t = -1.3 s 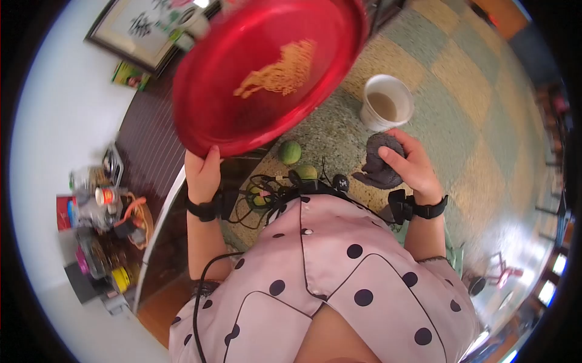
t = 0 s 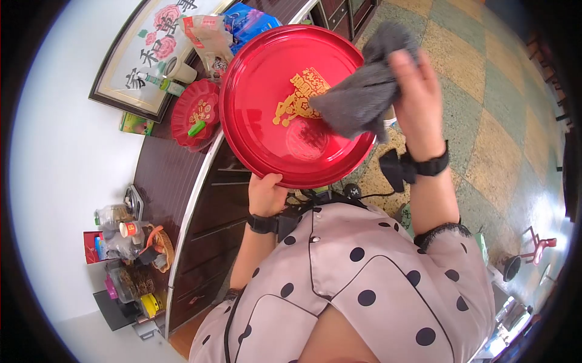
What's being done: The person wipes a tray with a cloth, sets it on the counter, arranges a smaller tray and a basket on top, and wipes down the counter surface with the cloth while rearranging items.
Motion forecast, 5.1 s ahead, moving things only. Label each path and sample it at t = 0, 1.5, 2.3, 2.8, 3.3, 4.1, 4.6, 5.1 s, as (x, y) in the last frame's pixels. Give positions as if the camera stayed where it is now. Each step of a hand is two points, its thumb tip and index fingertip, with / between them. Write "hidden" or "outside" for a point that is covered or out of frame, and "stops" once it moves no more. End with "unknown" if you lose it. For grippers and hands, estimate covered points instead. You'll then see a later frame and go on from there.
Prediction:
large round red tray: (296, 106) (293, 104) (254, 99) (263, 107) (267, 102) (244, 94) (272, 107) (282, 92)
gray cloth: (366, 89) (273, 135) (279, 165) (326, 77) (270, 90) (263, 123) (256, 103) (212, 146)
left hand: (279, 176)/(273, 149) (282, 190)/(278, 160) (263, 183)/(250, 151) (263, 196)/(254, 162) (270, 182)/(264, 151) (256, 167)/(246, 136) (271, 177)/(268, 150) (253, 170)/(244, 142)
right hand: (399, 52)/(390, 38) (263, 156)/(250, 150) (291, 183)/(279, 171) (327, 66)/(326, 60) (254, 146)/(231, 125) (267, 149)/(245, 131) (232, 70)/(229, 50) (207, 152)/(191, 129)

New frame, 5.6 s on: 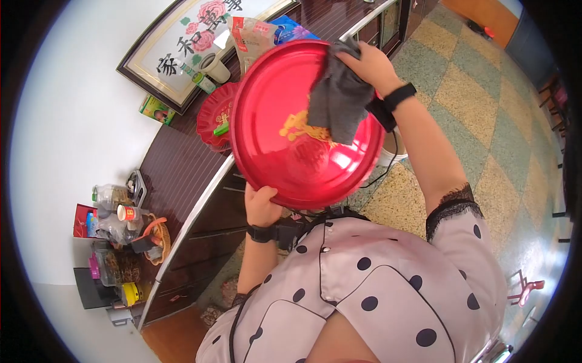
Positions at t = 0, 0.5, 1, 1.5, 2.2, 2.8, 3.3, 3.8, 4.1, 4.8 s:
large round red tray: (306, 124) (250, 85) (295, 129) (306, 126) (271, 86) (256, 104) (270, 110) (269, 109) (274, 117) (260, 128)
gray cloth: (340, 93) (319, 152) (360, 72) (361, 91) (314, 172) (363, 93) (311, 144) (316, 128) (314, 80) (323, 133)
left hand: (274, 191)/(267, 158) (260, 168)/(248, 139) (232, 186)/(225, 163) (238, 169)/(247, 158) (222, 164)/(239, 137) (220, 169)/(232, 147) (228, 168)/(247, 147) (226, 175)/(239, 152) (228, 179)/(242, 161) (209, 191)/(227, 168)
right hand: (338, 54)/(354, 53) (318, 127)/(311, 125) (359, 61)/(339, 42) (357, 73)/(352, 52) (307, 157)/(307, 151) (362, 72)/(357, 70) (306, 170)/(290, 153) (329, 128)/(315, 110) (310, 66)/(313, 41) (333, 171)/(318, 164)

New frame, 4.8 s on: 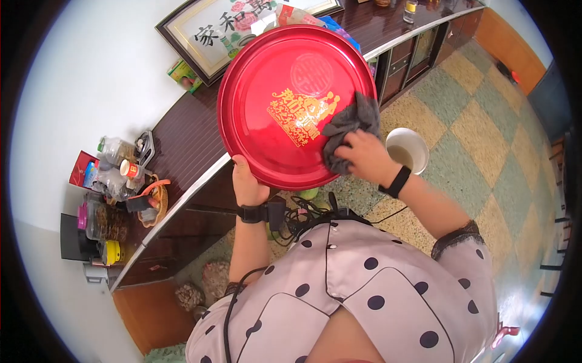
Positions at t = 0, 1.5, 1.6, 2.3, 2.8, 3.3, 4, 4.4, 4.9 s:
large round red tray: (296, 107) (297, 102) (303, 103) (355, 114) (358, 120) (347, 155) (341, 133) (341, 125) (318, 111)
gray cloth: (350, 127) (396, 145) (396, 125) (422, 132) (416, 85) (347, 105) (393, 121) (369, 91) (368, 98)
right hand: (352, 165)/(340, 154) (406, 121)/(399, 114) (409, 115)/(396, 108) (418, 106)/(407, 105) (400, 78)/(400, 85) (348, 130)/(346, 112) (401, 104)/(392, 106) (339, 125)/(344, 96) (372, 111)/(379, 92)

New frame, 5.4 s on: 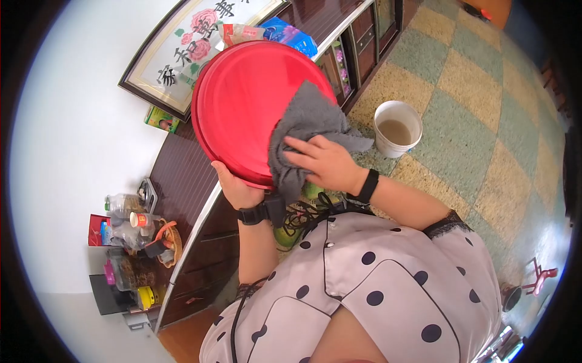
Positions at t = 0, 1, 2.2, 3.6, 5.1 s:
large round red tray: (259, 113) (305, 153) (294, 127) (299, 163) (294, 124)
gray cloth: (307, 134) (317, 94) (373, 75) (284, 122) (381, 118)
left hand: (211, 162)/(226, 139) (259, 166)/(270, 172) (251, 172)/(256, 166) (245, 176)/(247, 164) (276, 193)/(270, 182)
right hand: (311, 175)/(288, 155) (322, 90)/(312, 71) (363, 58)/(350, 47) (291, 136)/(260, 129) (375, 90)/(369, 83)

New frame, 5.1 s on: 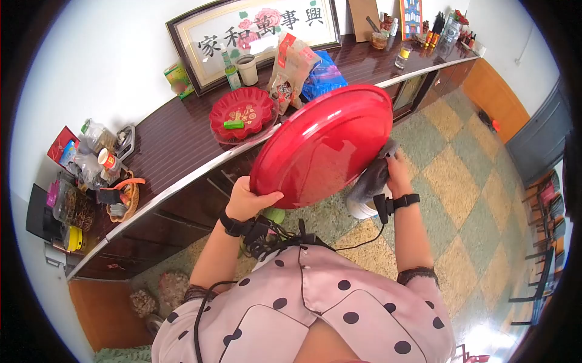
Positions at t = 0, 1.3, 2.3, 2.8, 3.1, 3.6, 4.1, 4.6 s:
large round red tray: (323, 147) hidden (108, 171) (86, 192) (89, 191) (93, 187) (88, 190) (85, 225)
gray cloth: (373, 177) (315, 163) (219, 148) (179, 152) (179, 152) (179, 152) (179, 152) (175, 152)
left hand: (279, 197)/(278, 185) (288, 199)/(287, 192) (111, 225)/(100, 218) (90, 246)/(81, 243) (93, 242)/(83, 243) (99, 237)/(87, 242) (95, 235)/(84, 242) (97, 265)/(90, 273)
right hand: (385, 151)/(381, 145) (300, 197)/(287, 181) (189, 119)/(192, 111) (123, 93)/(110, 94) (132, 87)/(118, 90) (158, 61)/(148, 66) (146, 56)/(144, 62) (182, 159)/(180, 146)

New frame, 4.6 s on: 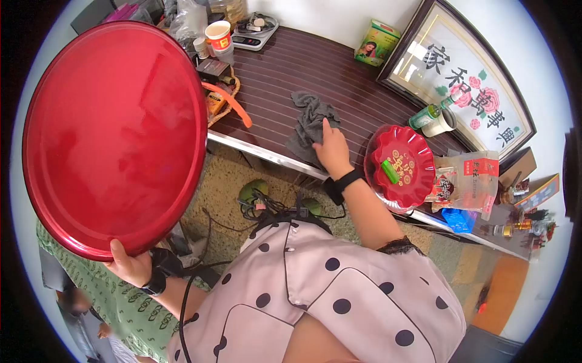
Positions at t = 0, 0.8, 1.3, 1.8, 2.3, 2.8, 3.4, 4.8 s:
large round red tray: (115, 141) (127, 141) (132, 126) (125, 135) (121, 131) (113, 165) (110, 141) (118, 166)
gray cloth: (312, 125) (326, 149) (322, 109) (359, 97) (260, 128) (320, 56) (333, 59) (305, 82)
left hand: (111, 242)/(92, 225) (115, 219)/(101, 208) (114, 196)/(104, 188) (110, 201)/(100, 198) (106, 200)/(95, 193) (105, 233)/(96, 229) (97, 192)/(83, 193) (110, 242)/(100, 233)
right hand: (314, 145)/(324, 127) (312, 148)/(336, 122) (309, 112)/(314, 89) (343, 80)/(364, 78) (269, 162)/(246, 144) (302, 49)/(308, 38) (326, 48)/(333, 42) (296, 80)/(297, 66)

